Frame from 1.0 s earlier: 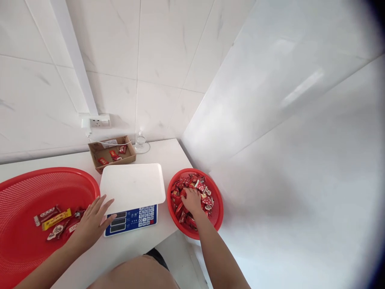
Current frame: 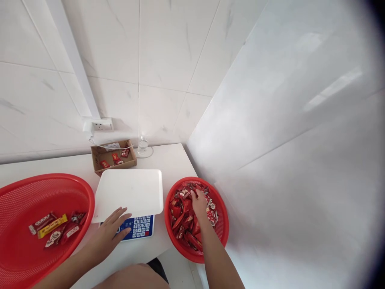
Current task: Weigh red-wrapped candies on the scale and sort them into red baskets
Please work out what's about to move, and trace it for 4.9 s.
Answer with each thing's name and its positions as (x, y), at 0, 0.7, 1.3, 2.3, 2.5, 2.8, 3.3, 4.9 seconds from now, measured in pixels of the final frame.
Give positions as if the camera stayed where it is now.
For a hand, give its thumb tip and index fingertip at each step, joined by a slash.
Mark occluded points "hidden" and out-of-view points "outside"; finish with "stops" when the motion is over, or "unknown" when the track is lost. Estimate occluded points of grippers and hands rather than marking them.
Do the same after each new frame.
bunch of dark red candy packets: hidden (132, 230) (86, 228) (83, 262) (84, 252) (93, 241) (113, 206) (107, 206)
red candy packet with gold label: hidden (140, 237) (123, 212) (133, 206) stops
small dark red candy packet: hidden hidden hidden (107, 237) (118, 216) (117, 212) stops
left hand: (127, 227)/(131, 216) (136, 224)/(141, 214) (85, 220)/(90, 218) (100, 242)/(99, 245) (93, 235)/(93, 231) (88, 244)/(96, 222) (107, 210)/(113, 196) (123, 236)/(129, 223)
right hand: (193, 191)/(191, 190) (136, 225)/(135, 227) (123, 206)/(127, 203) (108, 232)/(114, 231) (121, 217)/(123, 213) (122, 227)/(124, 218) (136, 235)/(138, 230) (206, 209)/(209, 204)

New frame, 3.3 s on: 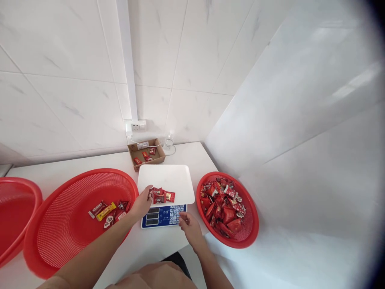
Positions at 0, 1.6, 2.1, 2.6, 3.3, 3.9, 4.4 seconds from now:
left hand: (152, 196)/(153, 185) (168, 218)/(170, 208) (175, 212)/(176, 204) (174, 214)/(174, 206) (158, 231)/(164, 226) (143, 248)/(150, 243) (133, 255)/(140, 249)
right hand: (179, 218)/(178, 215) (235, 199)/(237, 196) (232, 203)/(230, 200) (236, 199)/(234, 199) (171, 191)/(168, 191) (183, 239)/(181, 237) (187, 242)/(185, 238)

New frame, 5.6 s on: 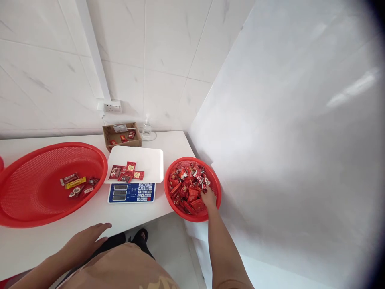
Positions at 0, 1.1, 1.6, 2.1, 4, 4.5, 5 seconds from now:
red plastic basket: (51, 184) (51, 184) (51, 184) (51, 184) hidden outside outside
small orange-red candy: hidden hidden (174, 169) (136, 171) stops
left hand: (104, 236)/(111, 226) (102, 217)/(110, 211) (103, 217)/(113, 209) (93, 224)/(105, 216) unknown
right hand: (202, 191)/(205, 185) (173, 172)/(174, 169) (172, 168)/(174, 166) (135, 174)/(134, 165) (168, 204)/(170, 196) stops

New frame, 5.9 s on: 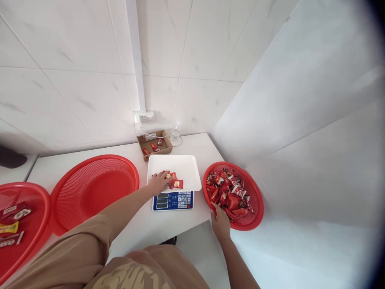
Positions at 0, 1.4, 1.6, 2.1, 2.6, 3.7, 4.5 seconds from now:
bunch of dark red candy packets: (156, 178) (93, 189) stops
red candy packet with gold label: (177, 184) (180, 185) (178, 189) (172, 190) (124, 181) (111, 187) (111, 187)
large red snack packet: hidden hidden hidden hidden hidden (235, 192) (158, 202)
left hand: (168, 186)/(174, 179) (187, 188)/(185, 176) (184, 192)/(184, 182) (178, 189)/(176, 189) (134, 181)/(129, 175) (177, 205)/(176, 195) (165, 199)/(168, 198)
right hand: (212, 210)/(213, 203) (213, 210)/(211, 203) (213, 209)/(212, 202) (213, 209)/(212, 202) (216, 194)/(224, 190) (238, 199)/(236, 193) (176, 202)/(178, 197)

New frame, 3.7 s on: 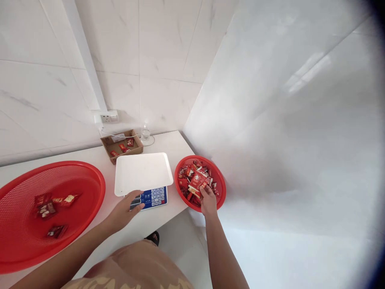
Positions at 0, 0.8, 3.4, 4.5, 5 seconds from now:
large red snack packet: (199, 181) (124, 203) (136, 208) (140, 209) (132, 213)
yellow and red snack packet: hidden (140, 202) (128, 178) stops
flat red candy packet: hidden (147, 200) (143, 184) stops
left hand: (144, 202)/(144, 193) (130, 199)/(135, 197) (141, 206)/(140, 203) (145, 207)/(142, 206) (139, 209)/(137, 208)
right hand: (201, 186)/(200, 182) (142, 199)/(146, 194) (204, 182)/(205, 174) (191, 189)/(190, 186) (188, 190)/(189, 191)

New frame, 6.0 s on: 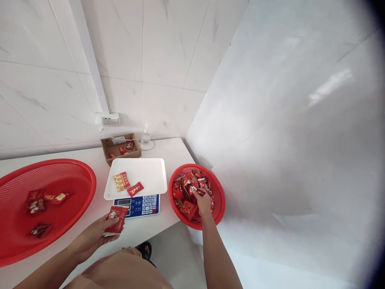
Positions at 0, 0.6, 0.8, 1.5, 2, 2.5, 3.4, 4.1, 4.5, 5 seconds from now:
large red snack packet: (116, 219) (108, 225) (104, 225) (101, 225) (112, 227) (117, 215) (122, 194) (119, 196) stops
dark red and white candies: (198, 192) (150, 187) (142, 183) (132, 182) stops
left hand: (122, 216)/(122, 215) (111, 220)/(113, 217) (103, 223)/(108, 216) (98, 223)/(102, 218) (107, 230)/(110, 221) (113, 213)/(112, 215) (116, 201)/(120, 199) (101, 231)/(104, 231) outside outside
right hand: (194, 190)/(195, 188) (145, 188)/(147, 186) (140, 182)/(141, 180) (133, 190)/(134, 179) (113, 220)/(114, 220) (122, 220)/(125, 220) (136, 229)/(138, 226) (148, 220)/(146, 231) (173, 218)/(180, 209) (174, 221)/(179, 210)

